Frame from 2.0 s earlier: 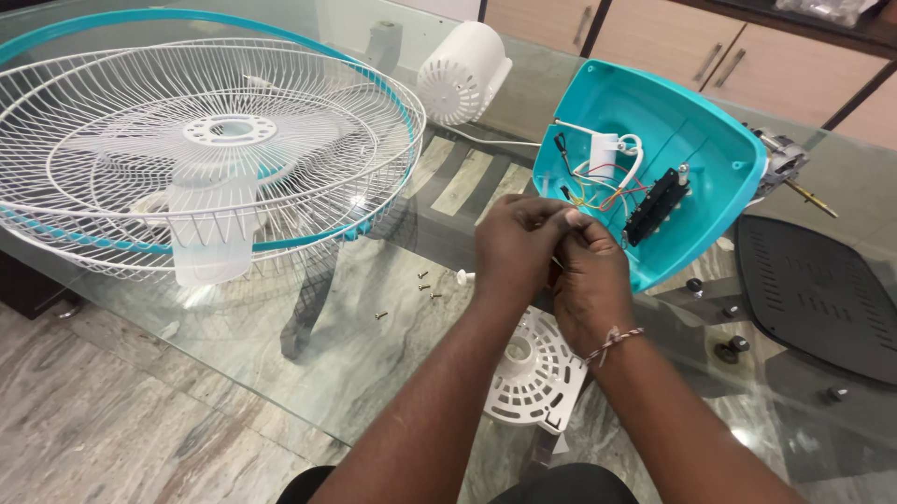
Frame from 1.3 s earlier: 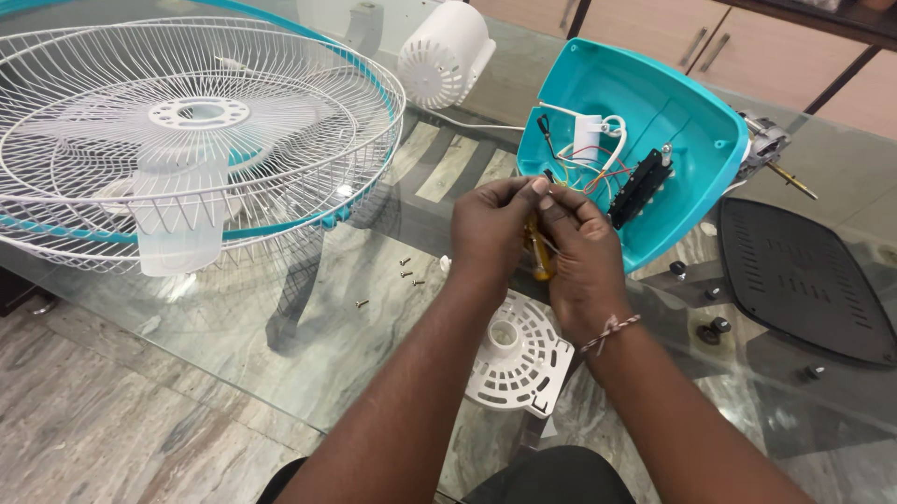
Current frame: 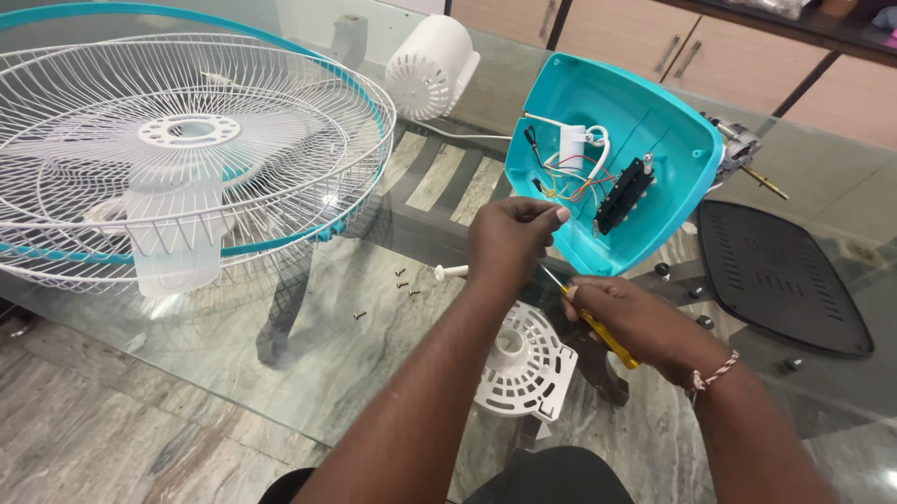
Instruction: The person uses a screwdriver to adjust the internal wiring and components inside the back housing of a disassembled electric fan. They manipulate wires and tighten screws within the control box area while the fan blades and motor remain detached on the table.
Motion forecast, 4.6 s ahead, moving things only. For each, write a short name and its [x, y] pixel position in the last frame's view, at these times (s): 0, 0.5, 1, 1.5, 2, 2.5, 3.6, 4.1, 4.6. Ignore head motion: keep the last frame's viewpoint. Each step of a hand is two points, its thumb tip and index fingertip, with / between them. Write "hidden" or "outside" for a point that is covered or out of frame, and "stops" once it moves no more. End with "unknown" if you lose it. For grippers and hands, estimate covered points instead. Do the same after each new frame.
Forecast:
teal fan base housing with wiring and motor: [614, 161] [614, 161] [614, 161] [614, 161] [614, 161] [614, 161] [614, 161] [594, 153] [765, 118]
yellow-handled screwdriver: [594, 323] [586, 327] [581, 327] [590, 325] [633, 322] [550, 183] [492, 189] [495, 177] hidden
left hand: [569, 214]/[560, 213] [581, 231]/[576, 226] [584, 233]/[581, 229] [586, 225]/[586, 224] [579, 218]/[577, 218] [519, 177]/[531, 171] [525, 194]/[527, 211] [521, 190]/[529, 192] [685, 198]/[691, 207]
right hand: [572, 290]/[575, 326] [556, 295]/[562, 328] [557, 294]/[554, 324] [568, 289]/[563, 321] [610, 263]/[606, 303] [559, 149]/[563, 161] [658, 198]/[660, 189] [643, 178]/[646, 170] outside

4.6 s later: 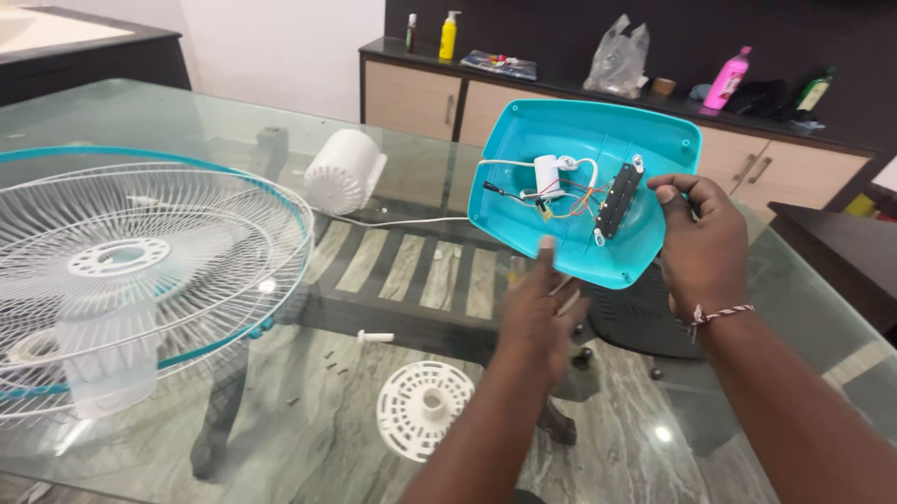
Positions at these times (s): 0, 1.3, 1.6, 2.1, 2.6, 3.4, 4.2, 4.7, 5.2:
teal fan base housing with wiring and motor: [583, 189] [635, 209] [645, 199] [645, 207] stops
left hand: [546, 249]/[558, 254] [667, 269]/[663, 261] [660, 269]/[691, 273] [660, 280]/[684, 284] [668, 283]/[689, 284] [721, 277]/[703, 279] [715, 277]/[703, 284] [716, 276]/[694, 279] [717, 275]/[690, 277]
right hand: [660, 188]/[652, 188] [807, 244]/[812, 233] [759, 282]/[753, 263] [748, 287]/[750, 276] [745, 282]/[749, 278] [735, 281]/[744, 282] [749, 290]/[747, 281] [723, 344]/[736, 348] [701, 339]/[707, 332]

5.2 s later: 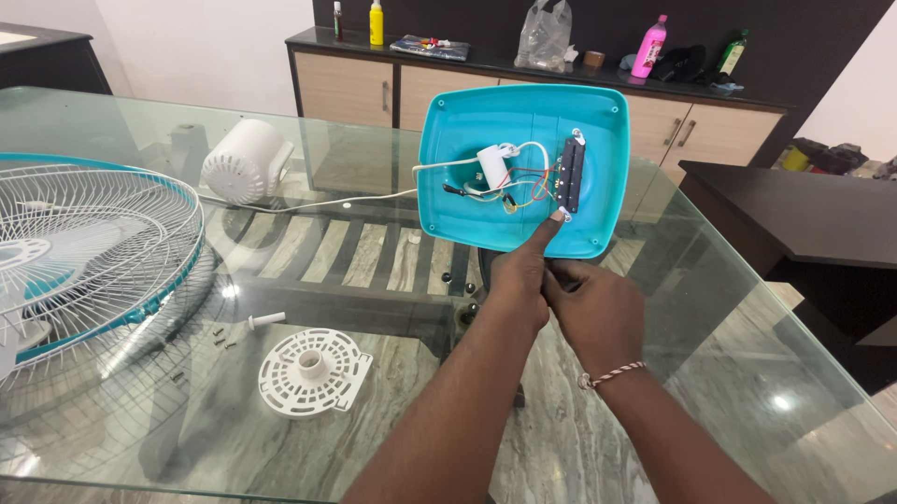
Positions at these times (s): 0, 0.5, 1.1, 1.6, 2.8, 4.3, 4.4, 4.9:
teal fan base housing with wiring and motor: [524, 169] [524, 171] [515, 166] [503, 171] [517, 171] [514, 159] stops
yellow-handled screwdriver: hidden [602, 274] [645, 230] [624, 211] [608, 220] [597, 193] [596, 199] [590, 203]
left hand: [559, 217]/[550, 223] [561, 219]/[539, 226] [561, 223]/[544, 215] [557, 227]/[535, 213] [561, 230]/[543, 220] stops
right hand: [542, 275]/[553, 269] [638, 260]/[643, 266] [683, 210]/[699, 201] [643, 204]/[646, 185] [612, 221]/[618, 201] [584, 208]/[586, 194] [595, 209]/[589, 193] [588, 233]/[581, 199]

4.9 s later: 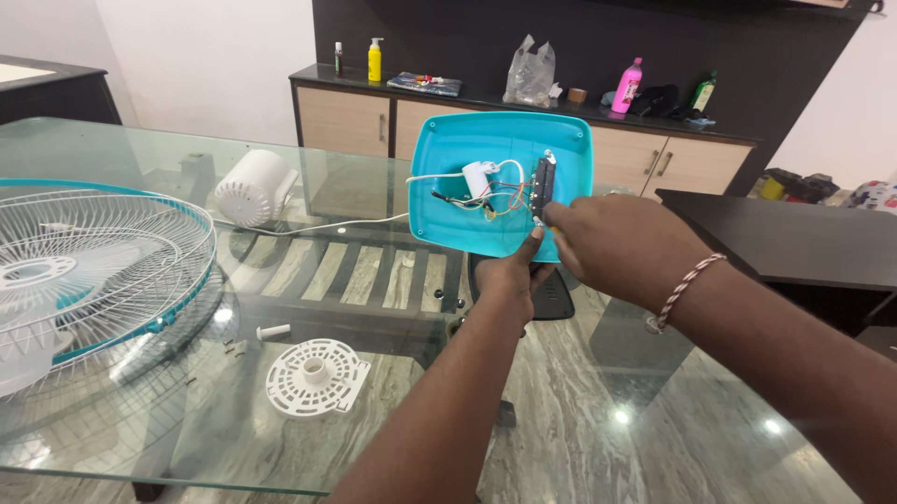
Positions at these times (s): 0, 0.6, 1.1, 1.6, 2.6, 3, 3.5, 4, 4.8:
right hand: [563, 246]/[557, 217] [562, 240]/[576, 225] [557, 231]/[588, 230] [554, 245]/[555, 229] [551, 240]/[554, 225] [551, 230]/[555, 214] [556, 222]/[574, 229] [562, 234]/[569, 229] [563, 242]/[556, 213]

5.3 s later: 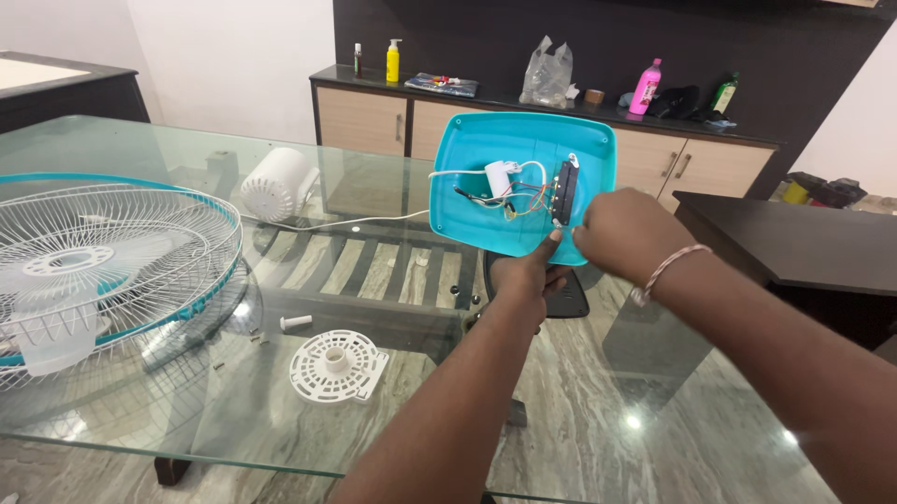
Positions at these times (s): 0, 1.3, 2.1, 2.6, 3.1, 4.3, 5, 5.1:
teal fan base housing with wiring and motor: [523, 186] [528, 191] [525, 192] [530, 199] [528, 205] [524, 215] [493, 234] [490, 243]
yellow-handled screwdriver: hidden hidden [576, 238] [575, 242] [574, 247] [568, 258] [601, 275] [604, 283]
left hand: [560, 237]/[551, 241] [565, 239]/[554, 245] [564, 242]/[554, 246] [568, 249]/[556, 255] [565, 256]/[555, 258] [560, 264]/[549, 266] [527, 284]/[520, 285] [521, 291]/[514, 291]
right hand: [580, 234]/[602, 243] [584, 240]/[597, 242] [585, 237]/[586, 251] [590, 246]/[593, 244] [584, 248]/[599, 266] [575, 260]/[591, 275] [583, 262]/[590, 282] [585, 266]/[591, 286]

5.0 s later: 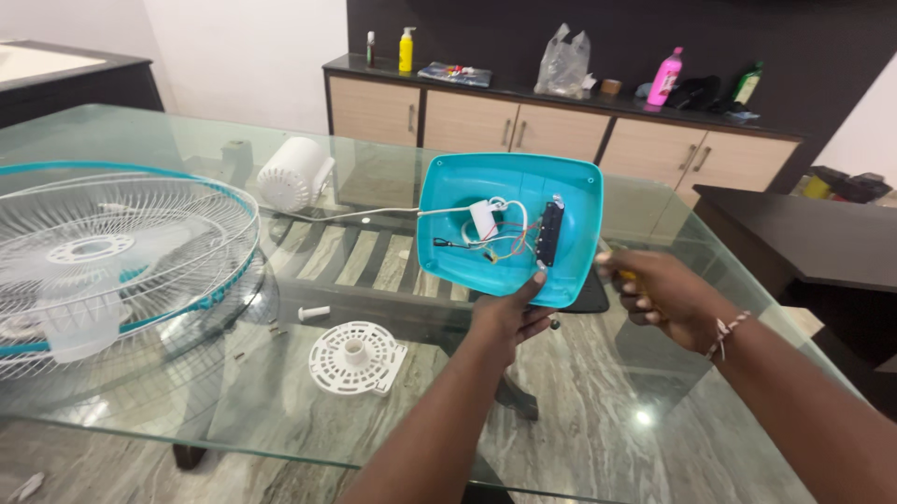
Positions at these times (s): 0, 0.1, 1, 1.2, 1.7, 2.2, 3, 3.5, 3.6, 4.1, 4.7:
teal fan base housing with wiring and motor: [510, 228] [508, 237] [459, 263] [459, 261] [461, 261] [454, 269] [467, 260] [463, 276] [473, 283] [531, 295] [537, 308]
yellow-handled screwdriver: [622, 272] [625, 280] [573, 309] [571, 312] [545, 295] [530, 308] [530, 297] [546, 275] [549, 271] [562, 254] hidden
left hand: [544, 279]/[536, 279] [538, 286]/[530, 285] [483, 306]/[492, 311] [484, 303]/[492, 308] [485, 300]/[493, 306] [475, 321]/[480, 344] [491, 282]/[485, 268] [439, 248]/[431, 226] [425, 232]/[401, 206] [451, 248]/[440, 238] [304, 326]/[303, 309]
right hand: [603, 259]/[610, 279] [605, 262]/[611, 283] [566, 287]/[557, 296] [565, 293]/[557, 303] [538, 299]/[536, 308] [508, 275]/[498, 267] [504, 269]/[489, 252] [526, 272]/[504, 262] [525, 285]/[508, 269] [558, 268]/[548, 260] [571, 286]/[564, 273]

